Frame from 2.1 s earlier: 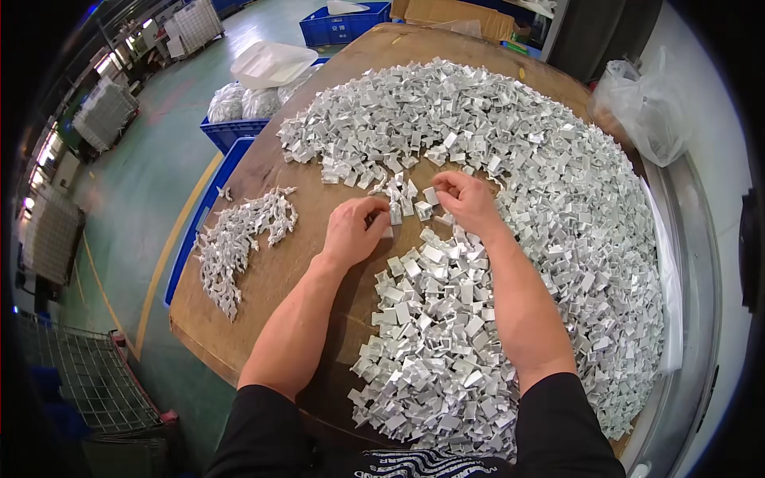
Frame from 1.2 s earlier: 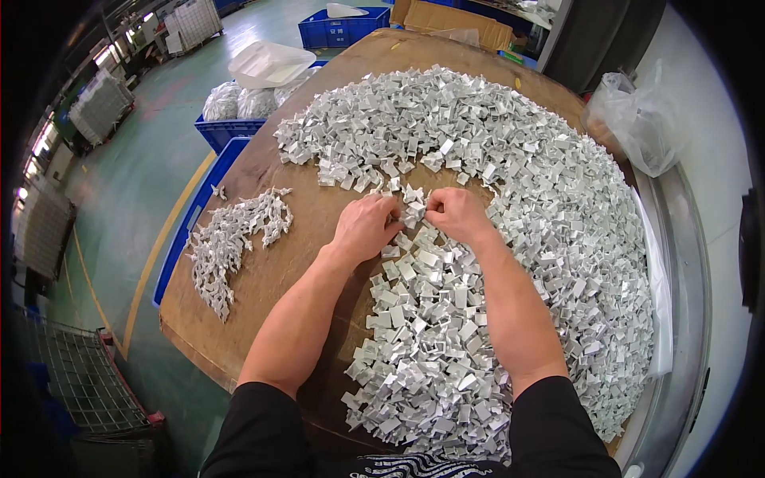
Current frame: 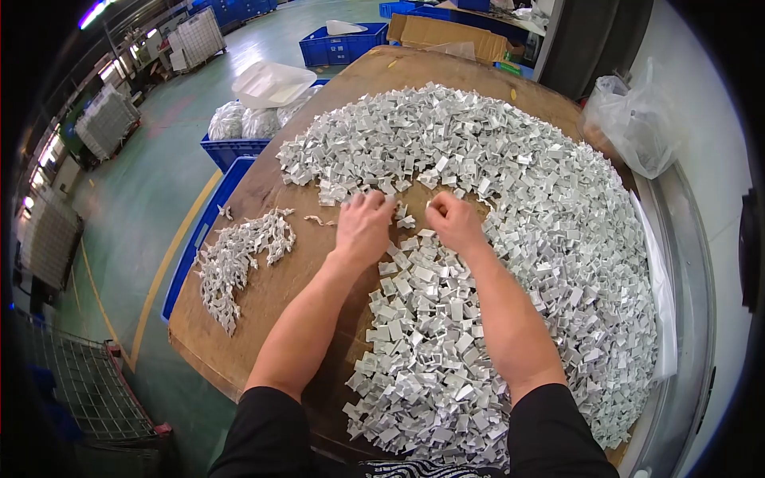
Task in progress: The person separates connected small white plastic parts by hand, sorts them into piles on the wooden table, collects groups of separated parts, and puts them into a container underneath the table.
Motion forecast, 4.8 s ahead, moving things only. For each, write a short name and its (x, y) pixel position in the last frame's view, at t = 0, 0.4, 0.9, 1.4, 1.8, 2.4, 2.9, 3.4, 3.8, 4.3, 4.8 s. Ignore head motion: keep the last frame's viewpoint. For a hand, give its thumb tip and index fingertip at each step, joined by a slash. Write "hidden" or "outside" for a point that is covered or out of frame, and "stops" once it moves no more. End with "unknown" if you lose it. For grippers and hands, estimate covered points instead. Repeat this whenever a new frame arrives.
small bunch of white plastic sprues: hidden hidden hidden hidden hidden (376, 241) (357, 240) (348, 244) (348, 244) hidden hidden
left hand: (380, 220)/(395, 203) (373, 215)/(382, 204) (379, 222)/(381, 212) (387, 212)/(389, 195) (381, 228)/(383, 219) (368, 243)/(368, 233) (346, 242)/(341, 232) (300, 220)/(302, 220) (326, 276)/(316, 264) (297, 222)/(293, 217) (387, 191)/(368, 162)
right hand: (427, 210)/(432, 210) (423, 204)/(423, 193) (443, 226)/(441, 225) (441, 235)/(437, 232) (443, 224)/(444, 225) (432, 214)/(433, 213) (416, 223)/(414, 209) (417, 226)/(421, 220) (418, 225)/(422, 219) (418, 225)/(420, 221) (412, 256)/(422, 260)

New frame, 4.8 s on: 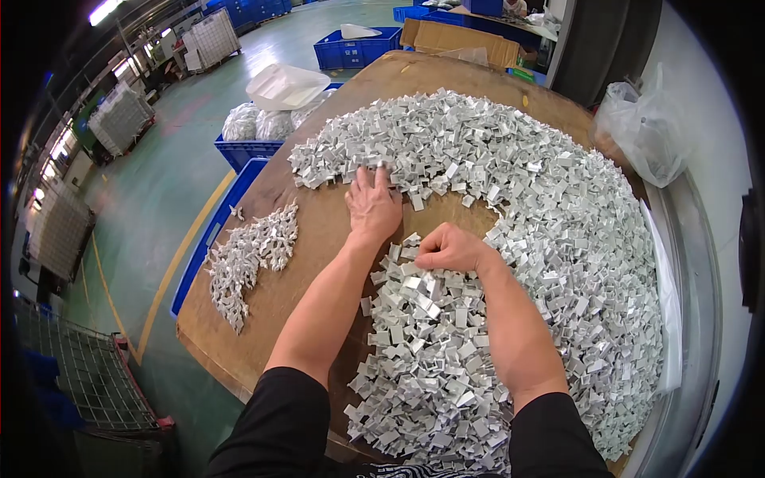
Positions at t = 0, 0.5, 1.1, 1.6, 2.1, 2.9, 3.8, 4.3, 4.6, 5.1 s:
left hand: (397, 197)/(378, 167) (413, 262)/(417, 232) (385, 207)/(394, 191) (407, 256)/(420, 242) (397, 205)/(408, 193) (407, 198)/(420, 193) (356, 213)/(359, 205) (398, 197)/(406, 177) (396, 234)/(409, 200) (388, 224)/(385, 217)
right hand: (419, 262)/(429, 266) (433, 225)/(432, 201) (427, 229)/(423, 202) (445, 222)/(440, 190) (443, 214)/(440, 195) (445, 218)/(441, 196) (450, 207)/(457, 215) (441, 215)/(441, 204) (437, 223)/(437, 207) (432, 228)/(433, 224)

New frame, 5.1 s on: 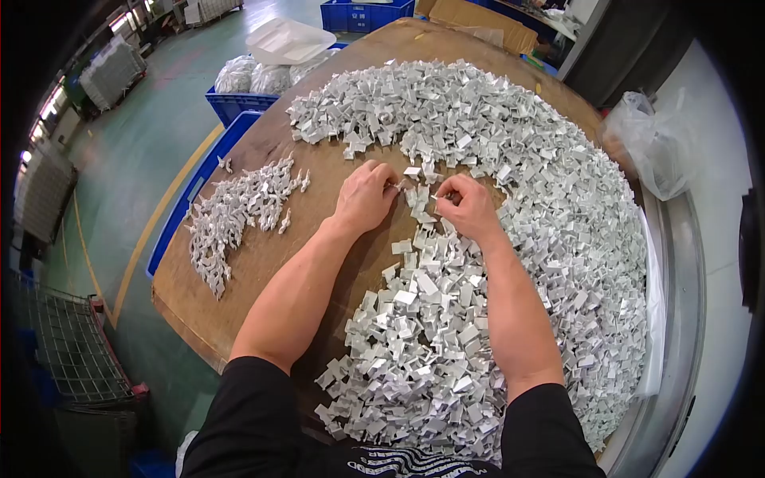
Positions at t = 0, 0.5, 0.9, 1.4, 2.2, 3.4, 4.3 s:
spiky white plastic sprue: (397, 186) (325, 180) (325, 180) (325, 180) (325, 180) (325, 180) hidden
white plastic part with sprue: hidden hidden hidden (407, 179) (407, 179) (388, 193) hidden
left hand: (393, 189)/(391, 181) (406, 177)/(415, 156) (416, 189)/(424, 165) (392, 193)/(391, 180) (385, 177)/(385, 167) (373, 200)/(369, 192) (407, 188)/(420, 182)
right hand: (441, 199)/(442, 195) (431, 192)/(438, 186) (434, 198)/(446, 195) (430, 209)/(432, 198) (432, 211)/(444, 209) (435, 207)/(443, 208) (451, 188)/(454, 183)

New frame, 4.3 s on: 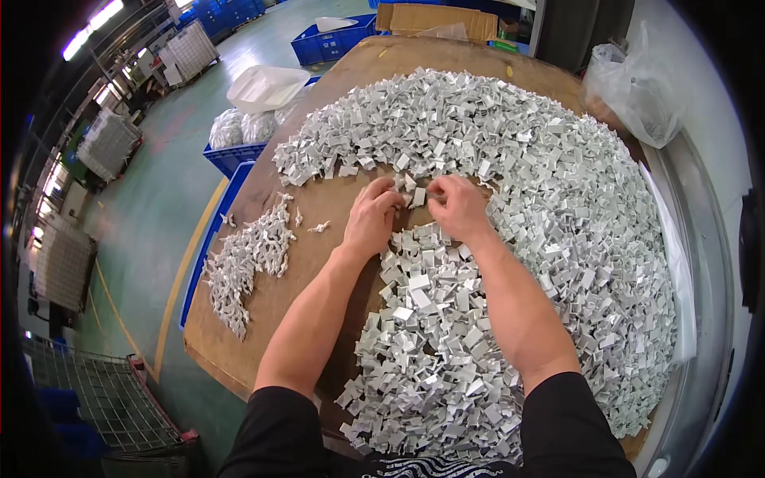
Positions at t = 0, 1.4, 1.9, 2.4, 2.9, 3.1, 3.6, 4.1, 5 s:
left hand: (390, 209)/(400, 200) (379, 223)/(381, 211) (394, 223)/(389, 212) (400, 205)/(399, 193) (306, 210)/(307, 202) (395, 202)/(400, 185) (411, 193)/(415, 162) (383, 209)/(392, 193) (409, 197)/(428, 181)
right hand: (430, 199)/(433, 193) (428, 217)/(408, 215) (434, 229)/(427, 236) (424, 207)/(417, 187) (415, 210)/(425, 225) (431, 189)/(432, 206) (442, 201)/(431, 166) (432, 206)/(416, 180) (441, 203)/(432, 160)

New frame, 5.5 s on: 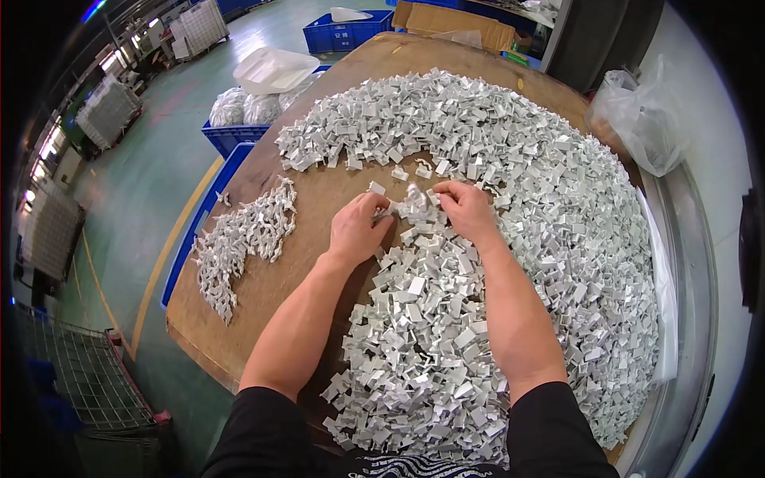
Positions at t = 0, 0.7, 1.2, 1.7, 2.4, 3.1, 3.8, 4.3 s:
left hand: (388, 215)/(383, 203) (367, 193)/(362, 185) (403, 192)/(406, 184) (419, 179)/(420, 178) (404, 188)/(409, 179) (302, 203)/(297, 197) (456, 173)/(457, 152) (402, 207)/(405, 184)
right hand: (443, 196)/(436, 191) (428, 196)/(435, 206) (429, 195)/(430, 189) (465, 180)/(466, 173) (451, 195)/(448, 172) (478, 180)/(466, 173) (472, 172)/(476, 162) (447, 184)/(446, 177)

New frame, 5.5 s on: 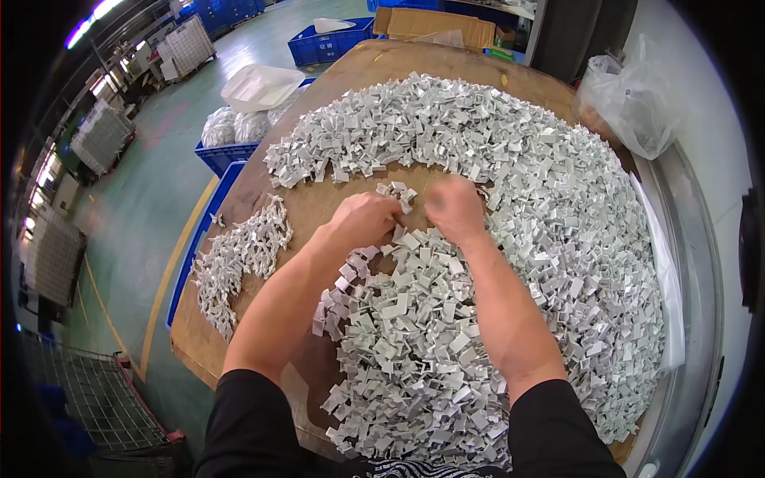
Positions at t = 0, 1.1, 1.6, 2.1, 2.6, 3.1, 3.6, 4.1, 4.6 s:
left hand: (390, 224)/(396, 218) (394, 174)/(380, 153) (379, 225)/(375, 210) (349, 218)/(352, 198) (389, 206)/(391, 192) (399, 212)/(396, 209) (402, 193)/(404, 177) (383, 182)/(387, 176) (397, 188)/(392, 187)
right hand: (428, 204)/(434, 200) (410, 204)/(417, 209) (428, 206)/(435, 201) (432, 211)/(425, 211) (432, 197)/(437, 203) (430, 200)/(438, 199) (440, 200)/(444, 199) (430, 204)/(428, 191) (425, 207)/(430, 196)

